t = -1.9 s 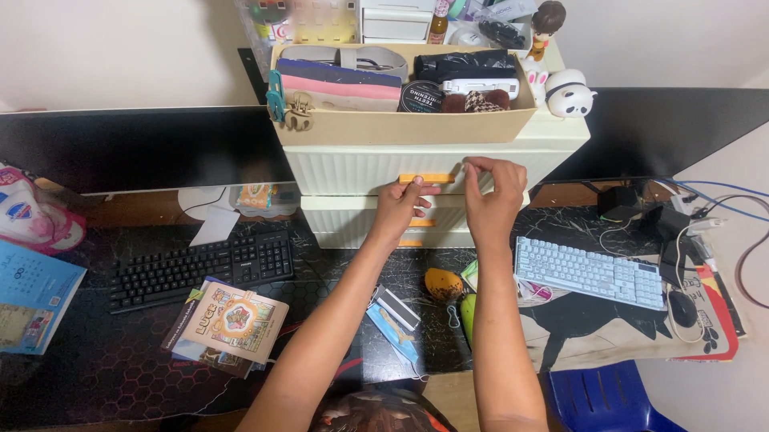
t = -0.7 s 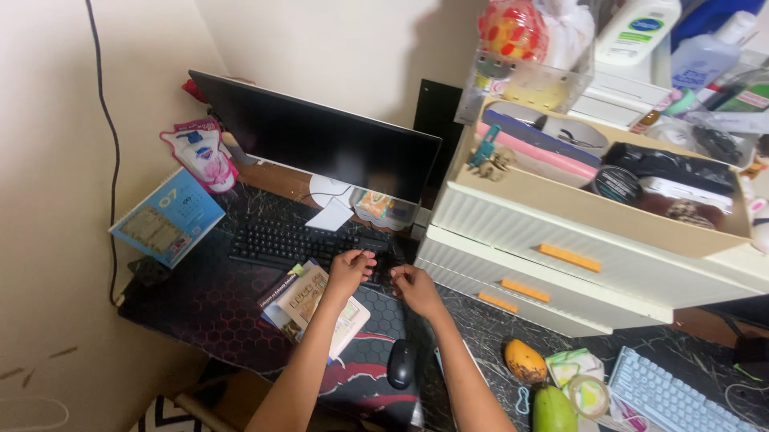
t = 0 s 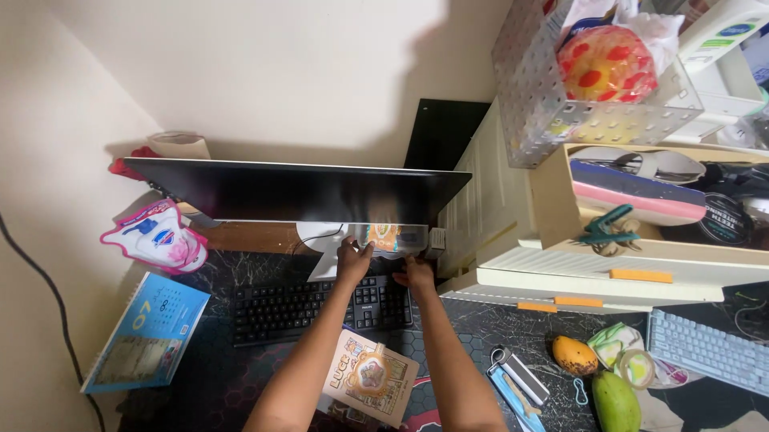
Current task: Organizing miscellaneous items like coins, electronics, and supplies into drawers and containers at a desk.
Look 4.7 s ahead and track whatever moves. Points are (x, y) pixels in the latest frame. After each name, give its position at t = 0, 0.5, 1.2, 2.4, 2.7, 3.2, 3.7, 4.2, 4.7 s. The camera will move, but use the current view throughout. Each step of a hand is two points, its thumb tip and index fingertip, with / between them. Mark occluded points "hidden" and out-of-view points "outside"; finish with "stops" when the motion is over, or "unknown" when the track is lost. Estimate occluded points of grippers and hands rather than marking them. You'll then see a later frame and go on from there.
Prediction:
clear plastic container with burger sticker: (392, 240) (395, 246) (407, 262) (527, 374) (570, 374) (596, 396) stops
orange and teal packet: (383, 235) (384, 240) (389, 247) (473, 371) (484, 365) (495, 394) (510, 430) stops
left hand: (373, 243)/(349, 236) (378, 242)/(353, 236) (381, 260)/(372, 250) (477, 390)/(448, 350) (485, 383)/(466, 347) (496, 364)/(478, 348) (606, 419)/(578, 367) (590, 393)/(576, 371) (587, 380)/(597, 383)
right hand: (409, 254)/(405, 255) (406, 263)/(401, 261) (412, 278)/(404, 274) (572, 383)/(559, 382) (617, 392)/(607, 389) (659, 409)/(642, 397) (645, 389)/(648, 392) (660, 394)/(641, 389) (699, 395)/(634, 363)

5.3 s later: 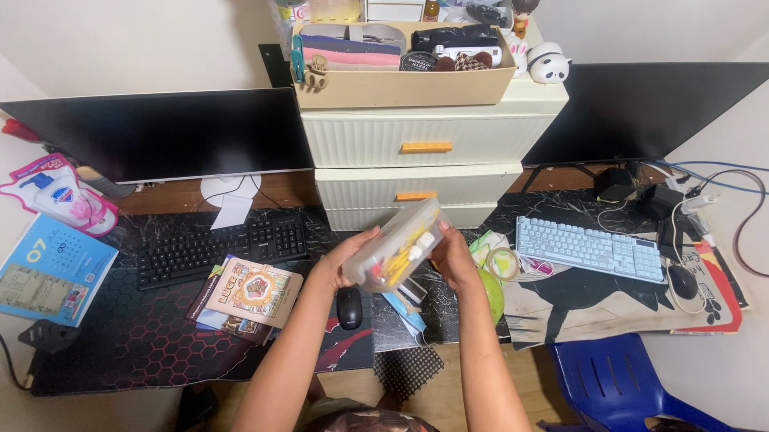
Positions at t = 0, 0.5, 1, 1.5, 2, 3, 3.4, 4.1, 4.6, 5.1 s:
clear plastic container with burger sticker: (394, 246) (399, 262) (408, 238) (403, 239) (410, 242) (431, 272) (445, 279) (507, 308) (512, 306) (504, 301)
left hand: (376, 227)/(397, 241) (386, 231)/(387, 233) (377, 237)/(377, 230) (374, 237)/(372, 226) (383, 245)/(372, 212) (393, 263)/(399, 267) (415, 260)/(420, 273) (492, 277)/(484, 260) (514, 281)/(512, 268) (511, 280)/(514, 264)
right hand: (442, 223)/(422, 221) (439, 233)/(432, 222) (461, 229)/(448, 230) (453, 230)/(464, 232) (444, 238)/(450, 219) (480, 271)/(473, 267) (499, 277)/(494, 274) (576, 304)/(573, 299) (579, 290)/(572, 287) (560, 271)/(560, 267)

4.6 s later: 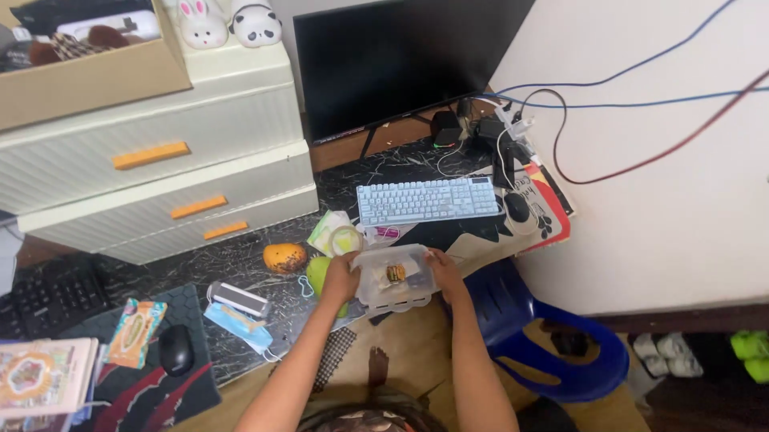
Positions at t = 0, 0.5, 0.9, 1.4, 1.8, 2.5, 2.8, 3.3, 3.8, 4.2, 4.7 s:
white cable with purple packet: (384, 233) (384, 233) (379, 228) (376, 227) (375, 221) (320, 204) (246, 184) (1, 24) (10, 9) (4, 32) (67, 4)
left hand: (359, 267)/(356, 252) (358, 266)/(358, 247) (363, 258)/(359, 246) (351, 252)/(350, 246) (370, 223)/(380, 225) (317, 201)/(317, 181) (240, 181)/(231, 158) outside outside outside outside
right hand: (426, 254)/(423, 251) (413, 237)/(414, 232) (384, 233)/(393, 224) (385, 232)/(392, 230) (391, 224)/(388, 225) (341, 214)/(337, 191) (273, 190)/(258, 179) (43, 9)/outside outside (13, 23)/(17, 15) (131, 3)/(124, 13)

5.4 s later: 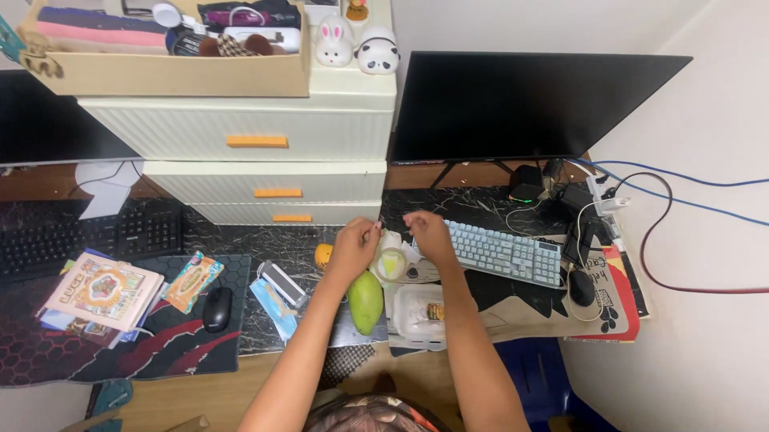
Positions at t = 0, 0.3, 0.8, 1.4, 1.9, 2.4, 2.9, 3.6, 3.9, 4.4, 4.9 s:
small white paper slip: hidden (408, 256) (403, 247) (437, 248) (427, 235) (407, 231) (380, 236) (311, 205) (294, 91) hidden hidden
left hand: (379, 225)/(377, 232) (385, 242)/(381, 248) (402, 234)/(406, 233) (418, 231)/(423, 222) (400, 231)/(410, 225) (396, 237)/(401, 234) (376, 241)/(388, 233) (299, 199)/(329, 206) (274, 133)/(287, 118) (267, 92)/(266, 43) (326, 172)/(336, 158)
right hand: (412, 219)/(406, 220) (408, 251)/(409, 252) (429, 261)/(425, 258) (461, 238)/(448, 234) (456, 233)/(449, 234) (428, 237)/(429, 229) (392, 242)/(392, 228) (316, 217)/(310, 198) (313, 98)/(307, 83) (294, 49)/(300, 49) (388, 151)/(383, 152)

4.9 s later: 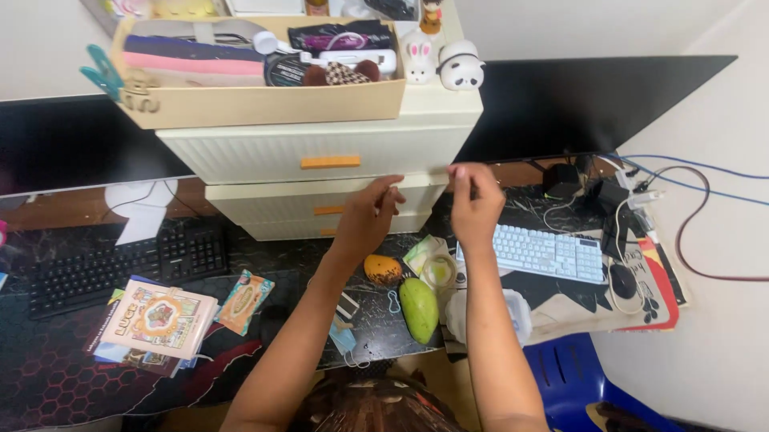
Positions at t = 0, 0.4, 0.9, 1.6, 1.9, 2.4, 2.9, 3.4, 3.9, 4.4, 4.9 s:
roll of clear tape: (440, 271) (441, 269) (435, 264) (380, 210) (336, 175) (265, 113) (230, 95) (221, 60) (183, 64) (177, 59) (325, 174)
left hand: (394, 193)/(401, 177) (419, 235)/(422, 229) (416, 243)/(418, 236) (354, 213)/(350, 201) (305, 185)/(298, 166) (239, 155)/(233, 129) (223, 144)/(209, 105) (216, 106)/(194, 68) (210, 114)/(158, 50) (208, 121)/(167, 69) (311, 203)/(307, 187)
right hand: (460, 169)/(452, 170) (448, 251)/(449, 246) (436, 260)/(440, 252) (400, 206)/(397, 196) (370, 168)/(362, 154) (316, 114)/(311, 99) (292, 100)/(290, 77) (285, 61)/(286, 35) (249, 73)/(248, 50) (246, 66)/(249, 56) (360, 147)/(351, 149)

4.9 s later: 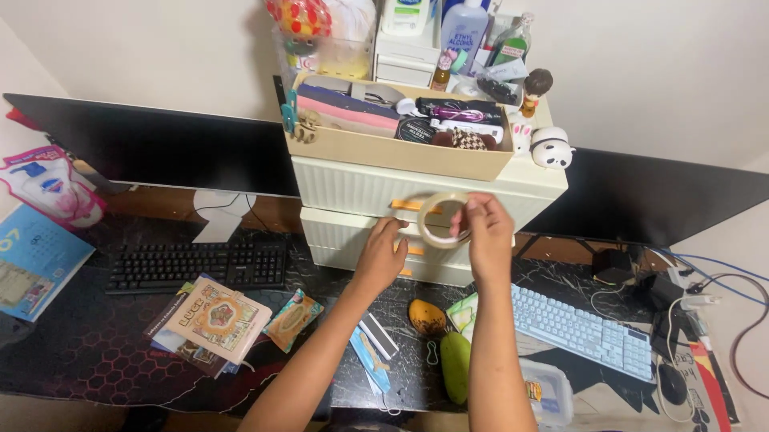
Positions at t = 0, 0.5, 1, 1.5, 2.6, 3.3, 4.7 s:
roll of clear tape: (446, 220) (442, 238) (466, 247) (480, 245) (525, 209) (528, 222) (532, 219)
cream ribbed drawer with orange handle: (408, 248) (408, 248) (404, 247) (405, 257) (449, 285) stops
cream ribbed drawer with orange handle: (415, 204) (415, 204) (415, 204) (415, 204) (414, 226) (408, 261) (408, 259)
left hand: (405, 239)/(404, 225) (402, 253)/(405, 260) (403, 246)/(406, 248) (408, 250)/(408, 251) (412, 224)/(424, 237) (405, 260)/(419, 273) (405, 259)/(417, 271)
right hand: (472, 201)/(462, 201) (452, 231)/(448, 226) (474, 242)/(473, 235) (490, 235)/(486, 229) (541, 202)/(538, 193) (538, 212)/(535, 198) (536, 227)/(542, 219)

